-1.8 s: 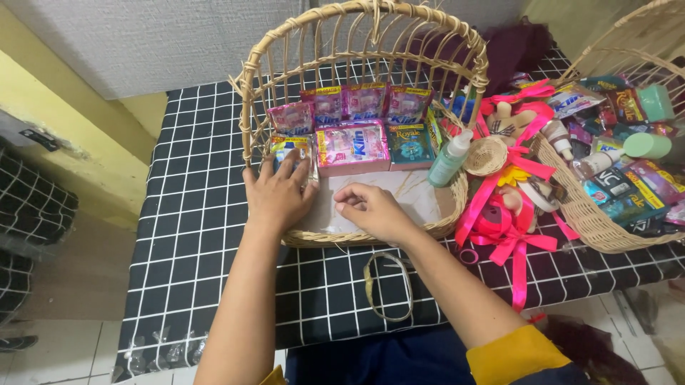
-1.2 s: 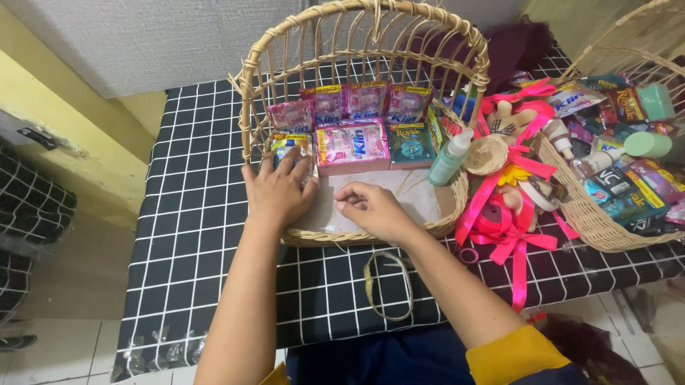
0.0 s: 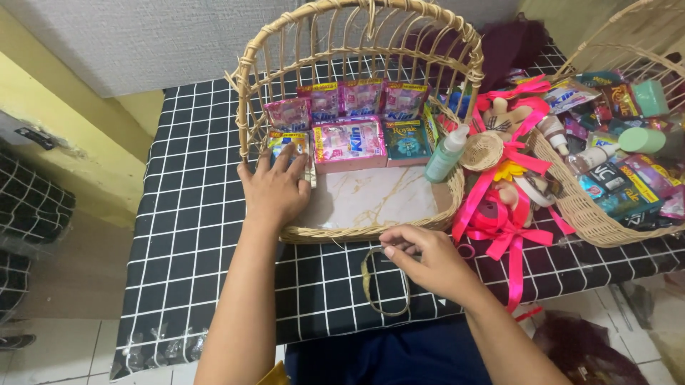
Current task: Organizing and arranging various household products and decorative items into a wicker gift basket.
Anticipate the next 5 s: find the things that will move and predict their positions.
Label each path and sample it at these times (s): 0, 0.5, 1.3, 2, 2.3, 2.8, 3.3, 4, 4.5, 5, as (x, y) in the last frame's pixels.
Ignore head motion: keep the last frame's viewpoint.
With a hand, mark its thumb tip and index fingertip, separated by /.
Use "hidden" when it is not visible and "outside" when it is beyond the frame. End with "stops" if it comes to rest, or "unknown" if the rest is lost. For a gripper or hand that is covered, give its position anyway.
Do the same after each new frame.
roll of clear yellowish tape: (385, 281) (385, 281) (385, 281) (385, 281) (385, 281) (385, 281) (385, 281) (395, 273) (398, 268) (390, 258)
left hand: (299, 181)/(305, 160) (305, 191)/(303, 157) (302, 168)/(299, 154) (300, 170)/(302, 154) (302, 169)/(306, 154) (303, 165)/(300, 152) (294, 163)/(294, 145) (377, 279)/(362, 230) (379, 266)/(386, 250) (373, 269)/(381, 253)
right hand: (387, 249)/(381, 238) (393, 248)/(387, 237) (392, 239)/(385, 229) (378, 232)/(373, 227) (378, 234)/(372, 228) (380, 237)/(375, 231) (409, 251)/(403, 239) (408, 248)/(406, 236) (413, 244)/(414, 234) (410, 263)/(404, 231)

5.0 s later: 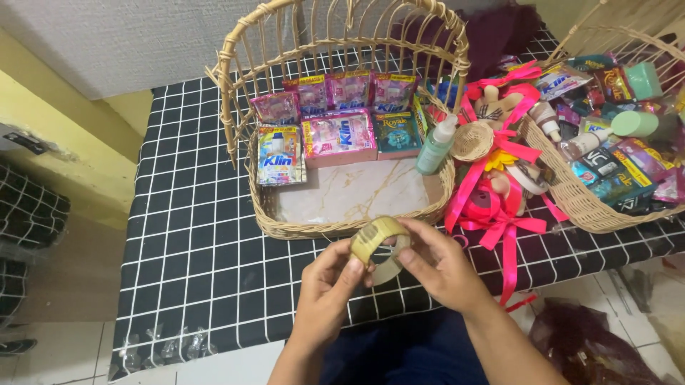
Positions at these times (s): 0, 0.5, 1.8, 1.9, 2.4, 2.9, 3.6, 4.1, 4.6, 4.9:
roll of clear yellowish tape: (380, 249) (385, 255) (385, 242) (385, 242) (382, 241) (374, 254) (371, 255) (367, 255) (381, 254) (375, 253)
left hand: (361, 261)/(371, 245) (392, 281)/(367, 227) (388, 273)/(374, 231) (388, 273)/(378, 237) (370, 266)/(366, 233) (366, 259)/(352, 230) (353, 251)/(351, 230) (341, 242)/(350, 228) (386, 276)/(378, 228) (373, 268)/(373, 227)
right hand: (401, 253)/(394, 222) (396, 262)/(394, 254) (402, 270)/(394, 256) (401, 270)/(392, 257) (399, 271)/(395, 262) (413, 267)/(394, 250) (409, 251)/(387, 261) (395, 278)/(384, 251) (390, 270)/(392, 259) (390, 269)/(381, 251)

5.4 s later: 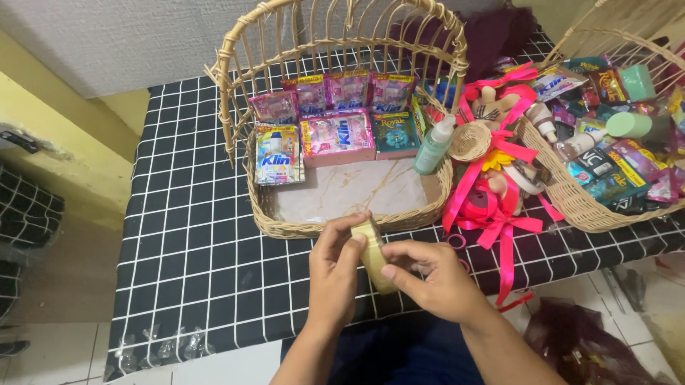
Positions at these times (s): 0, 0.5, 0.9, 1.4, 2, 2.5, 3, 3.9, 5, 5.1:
roll of clear yellowish tape: (374, 255) (386, 249) (381, 251) (380, 249) (379, 239) (382, 238) (380, 237) (372, 238) (367, 232) (368, 232)
left hand: (359, 239)/(367, 221) (387, 265)/(372, 212) (377, 256)/(372, 211) (378, 249)/(367, 212) (384, 259)/(367, 211) (402, 266)/(369, 213) (399, 266)/(363, 210) (390, 259)/(349, 203) (391, 263)/(382, 243) (392, 262)/(382, 246)
right hand: (383, 270)/(375, 254) (395, 244)/(388, 235) (391, 257)/(381, 235) (393, 248)/(383, 234) (391, 250)/(385, 238) (398, 249)/(399, 244) (405, 250)/(391, 237) (393, 239)/(392, 234) (390, 246)/(390, 237) (391, 245)/(391, 235)

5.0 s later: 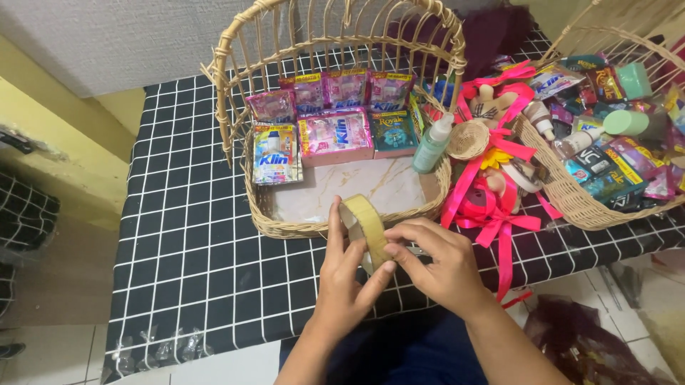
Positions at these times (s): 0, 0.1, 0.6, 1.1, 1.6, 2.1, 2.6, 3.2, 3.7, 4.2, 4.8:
roll of clear yellowish tape: (365, 232) (365, 232) (365, 230) (366, 230) (366, 231) (369, 233) (366, 236) (367, 226) (372, 240) (375, 261) (368, 264)
scissors with pink and black handles: hidden hidden hidden hidden hidden (450, 247) (450, 247) hidden hidden hidden (425, 251)
left hand: (389, 263)/(380, 242) (390, 262)/(380, 246) (390, 261)/(385, 239) (385, 259)/(378, 255) (383, 257)/(381, 232) (373, 254)/(374, 250) (381, 261)/(382, 246) (380, 266)/(380, 261) (386, 261)/(378, 258) (389, 260)/(372, 229) (374, 271)/(367, 247)
right hand: (388, 246)/(388, 236) (388, 244)/(389, 235) (392, 237)/(391, 231) (395, 232)/(398, 240) (383, 242)/(388, 225) (388, 238)/(387, 246) (386, 252)/(387, 242) (389, 239)/(390, 232) (393, 236)/(392, 234) (402, 248)/(395, 247) (435, 248)/(430, 240)

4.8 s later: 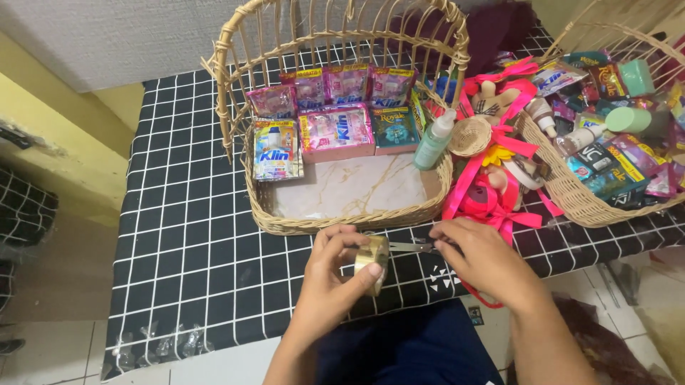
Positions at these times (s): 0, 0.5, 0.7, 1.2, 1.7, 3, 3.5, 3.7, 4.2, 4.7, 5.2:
roll of clear yellowish tape: (370, 260) (358, 253) (357, 254) (365, 259) (369, 256) (348, 264) stops
scissors with pink and black handles: (427, 247) (431, 249) (437, 252) (432, 258) (427, 262) (429, 239) (452, 240) stops
small piece of clear tape: hidden hidden hidden hidden hidden (300, 244) (369, 246) (371, 247) (381, 238) (392, 207) (372, 208)
left hand: (376, 267)/(369, 243) (366, 258)/(362, 241) (366, 260)/(359, 234) (377, 273)/(375, 244) (382, 279)/(386, 260) (305, 255)/(297, 241) (363, 260)/(371, 247) (362, 259)/(370, 243) (329, 231)/(330, 204) (287, 172)/(294, 157) (288, 158)/(288, 146)
right hand: (436, 245)/(431, 237) (454, 261)/(432, 240) (468, 270)/(442, 246) (465, 287)/(440, 257) (445, 276)/(426, 257) (445, 245)/(433, 239) (373, 255)/(373, 239) (374, 262)/(371, 240) (382, 242)/(382, 236) (389, 214)/(390, 210) (374, 211)/(373, 204)

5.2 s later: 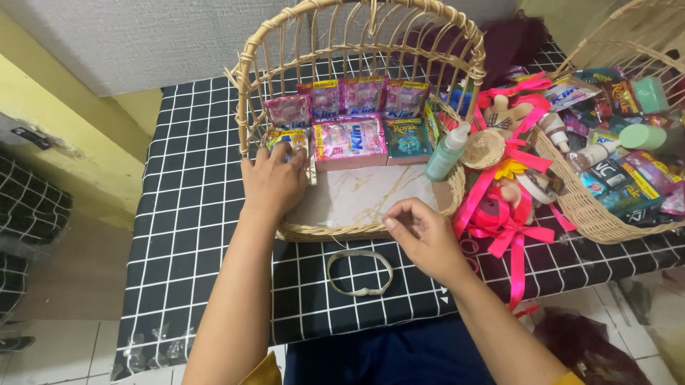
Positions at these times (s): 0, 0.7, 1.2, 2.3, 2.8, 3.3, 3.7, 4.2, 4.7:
small piece of clear tape: (385, 219) (345, 173) (317, 167) (312, 173) (313, 172) hidden hidden hidden hidden
left hand: (302, 167)/(302, 155) (311, 177)/(305, 154) (318, 195)/(306, 151) (312, 180)/(305, 153) (302, 171)/(304, 152) (306, 166)/(304, 152) stops
right hand: (387, 222)/(387, 215) (348, 172)/(348, 168) (318, 165)/(320, 164) (316, 174)/(323, 182) (316, 175)/(322, 186) (323, 182)/(321, 183) (324, 185)/(318, 187) (329, 194)/(326, 197) (372, 199)/(361, 195)

